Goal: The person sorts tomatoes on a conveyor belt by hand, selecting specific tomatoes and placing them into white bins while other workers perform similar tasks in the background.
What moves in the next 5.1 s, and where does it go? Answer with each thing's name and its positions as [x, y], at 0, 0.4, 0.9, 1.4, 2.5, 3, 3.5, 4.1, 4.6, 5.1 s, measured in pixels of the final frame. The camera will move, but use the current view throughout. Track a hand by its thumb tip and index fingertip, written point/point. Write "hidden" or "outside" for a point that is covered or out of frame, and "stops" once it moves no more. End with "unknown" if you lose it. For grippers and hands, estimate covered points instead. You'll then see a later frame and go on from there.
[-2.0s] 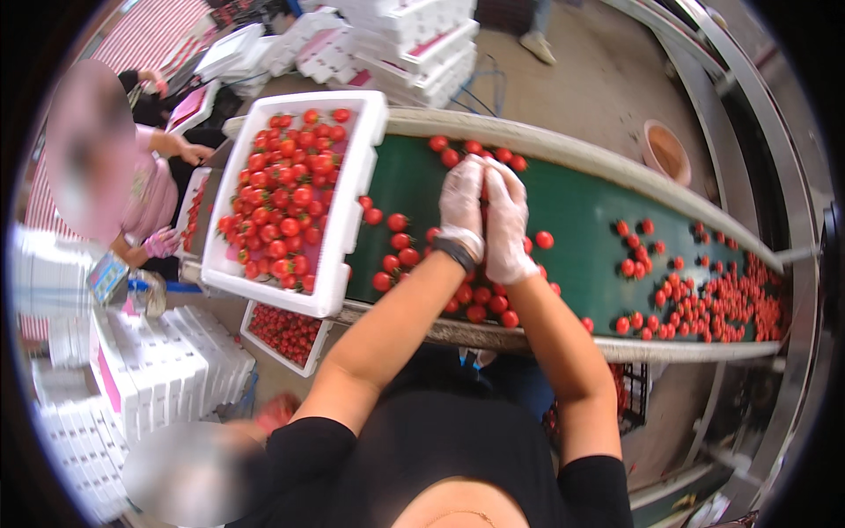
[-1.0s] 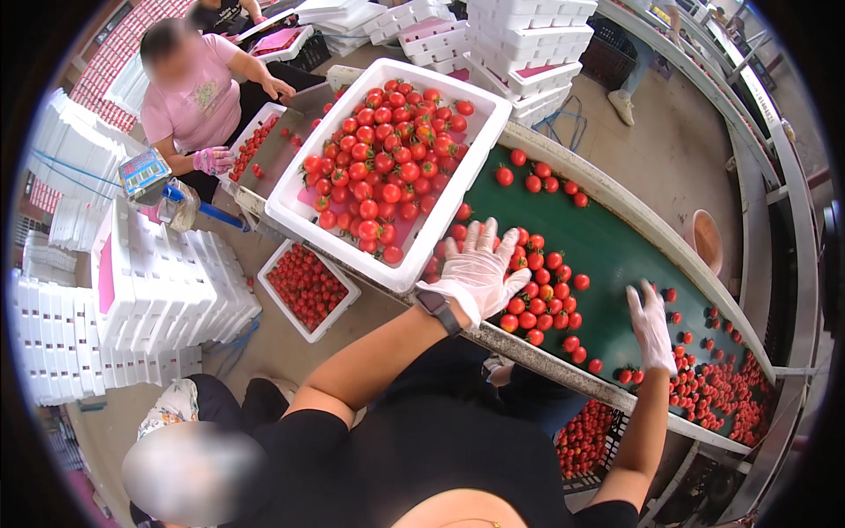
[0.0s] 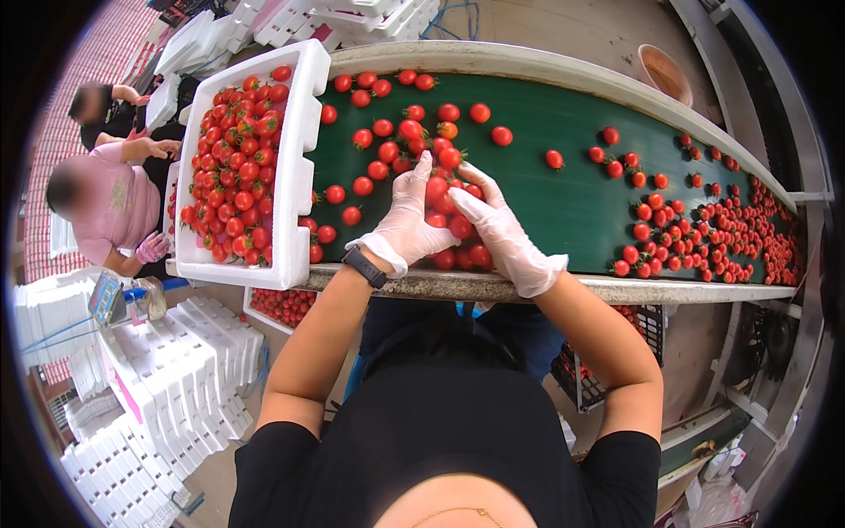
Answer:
white foam box full of tomatoes: [248, 165] [248, 165] [248, 165] [248, 165] [248, 165] [248, 165] [248, 165] [283, 165] [277, 174] [252, 229]
handful of red tomatoes: [444, 201] [446, 167] [239, 140] hidden hidden hidden hidden hidden hidden hidden
handful of red tomatoes: hidden hidden hidden hidden [609, 208] [573, 158] [239, 143] hidden hidden hidden
left hand: [473, 232]/[423, 151] [444, 211]/[437, 130] [232, 159]/[207, 114] [445, 183]/[425, 126] [599, 155]/[606, 165] [571, 135]/[564, 108] [188, 154]/[183, 119] [198, 244]/[184, 239] [206, 237]/[212, 217] [196, 330]/[182, 292]
right hand: [459, 189]/[464, 167] [436, 159]/[432, 138] [213, 137]/[215, 111] [679, 195]/[687, 180] [640, 181]/[627, 164] [578, 138]/[576, 115] [263, 93]/[260, 61] [230, 258]/[209, 215] [322, 218]/[361, 141] [311, 258]/[323, 163]

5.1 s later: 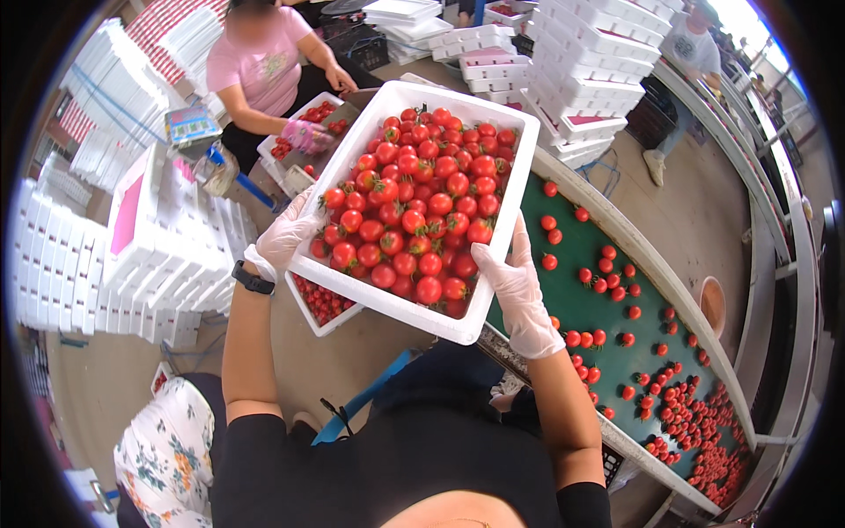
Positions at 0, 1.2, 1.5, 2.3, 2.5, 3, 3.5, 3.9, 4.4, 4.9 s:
white foam box full of tomatoes: [416, 205] [312, 322] [340, 307] stops
white foam box with pink liner: [132, 215] [132, 215] [132, 215] [132, 215] [132, 215] [105, 242] [464, 175] [502, 197] [530, 218] [530, 218]
left hand: [320, 223]/[327, 190] [286, 371]/[292, 357] [309, 341]/[305, 330] [251, 311]/[237, 302] [146, 270]/[125, 263] [144, 268]/[132, 272] [412, 339]/[393, 316] [495, 306]/[472, 292] [537, 358]/[538, 318] [599, 381]/[616, 352]
right hand: [473, 256]/[503, 215] [424, 323]/[422, 281] [517, 336]/[523, 300] [532, 347]/[535, 313] [527, 346]/[536, 312] [523, 345]/[539, 313] [547, 376]/[565, 350] [608, 421]/[625, 406] [651, 437]/[666, 426] [660, 451]/[667, 444]

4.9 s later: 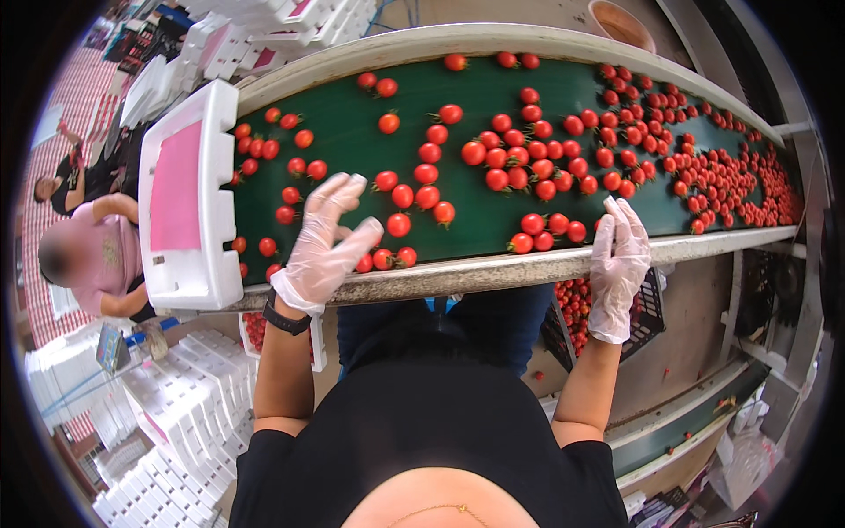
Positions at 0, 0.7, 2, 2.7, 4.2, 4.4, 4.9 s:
handful of red tomatoes: hidden [511, 170] [172, 210] [191, 255] stops
handful of red tomatoes: hidden hidden hidden hidden [467, 205] [466, 190] [248, 144]
left hand: [369, 232]/[356, 185] [441, 134]/[457, 133] [179, 195]/[169, 190] [348, 246]/[325, 220] [490, 246]/[439, 169] [502, 224]/[453, 144] [277, 190]/[178, 120]
right hand: [607, 219]/[614, 202] [588, 144]/[568, 136] [185, 169]/[198, 152] [622, 176]/[623, 154] [476, 230]/[485, 159] [466, 204]/[479, 150] [219, 158]/[229, 88]

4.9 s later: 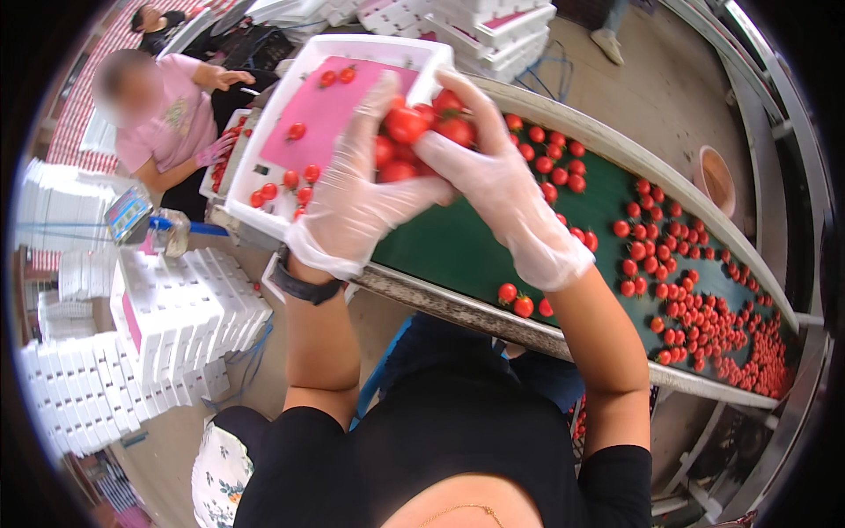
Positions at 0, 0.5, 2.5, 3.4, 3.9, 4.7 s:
handful of red tomatoes: [417, 136] [339, 134] hidden hidden hidden hidden
left hand: [447, 191]/[399, 89] [325, 177]/[315, 150] [551, 223]/[550, 219] [586, 167]/[589, 165] [594, 157]/[600, 157] [578, 142]/[583, 140]
right hand: [422, 142]/[437, 92] [509, 149]/[466, 133] [730, 358]/[728, 349] [738, 315]/[731, 299] [720, 290]/[726, 280] [662, 356]/[660, 345]

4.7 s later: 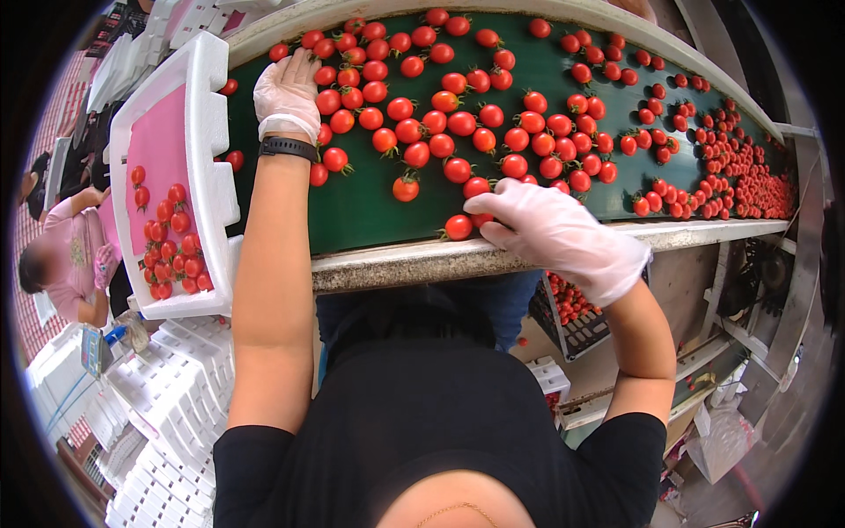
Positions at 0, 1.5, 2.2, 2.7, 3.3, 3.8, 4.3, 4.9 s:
few red tomatoes: [483, 215] [680, 242] hidden hidden hidden hidden hidden hidden
handful of red tomatoes: hidden hidden [411, 94] [450, 66] [285, 24] [140, 149] [140, 149] hidden
handful of red tomatoes: hidden hidden hidden hidden hidden hidden [445, 181] [490, 183]
left hand: [272, 63]/[290, 50] [268, 62]/[282, 53] [306, 56]/[324, 50] [390, 22]/[416, 17] [190, 11]/outside [105, 201]/[113, 139] [397, 169]/[339, 131] [425, 171]/[383, 118]
right hand: [499, 225]/[489, 210] [674, 228]/[653, 226] [609, 129]/[595, 109] [494, 21]/[476, 5] outside outside [669, 159]/[672, 137] [608, 150]/[600, 118]

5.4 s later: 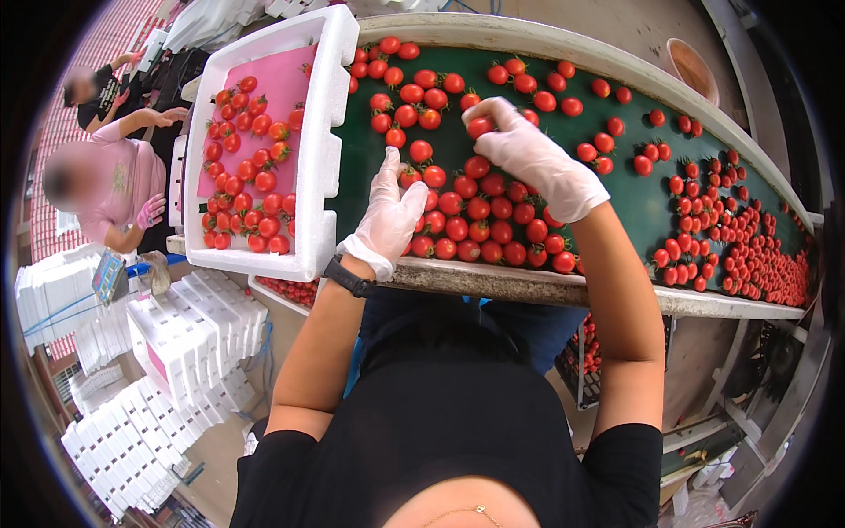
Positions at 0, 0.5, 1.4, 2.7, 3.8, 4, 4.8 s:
few red tomatoes: [481, 128] [444, 112] hidden hidden hidden hidden hidden
handful of red tomatoes: [478, 218] [474, 212] [467, 213] [516, 156] [232, 117] [260, 115] hidden
red tomato: hidden hidden hidden hidden [268, 89] [522, 198] hidden
left hand: [418, 190]/[390, 148] [420, 186]/[389, 145] [414, 207]/[382, 168] [493, 173]/[447, 108] [284, 118]/[189, 82] [281, 137]/[224, 81] [437, 105]/[432, 105]
right hand: [477, 144]/[475, 129] [439, 112]/[449, 113] [635, 255]/[636, 228] [573, 130]/[539, 110] [254, 104]/[262, 79] [527, 173]/[491, 184] [744, 268]/[727, 247]

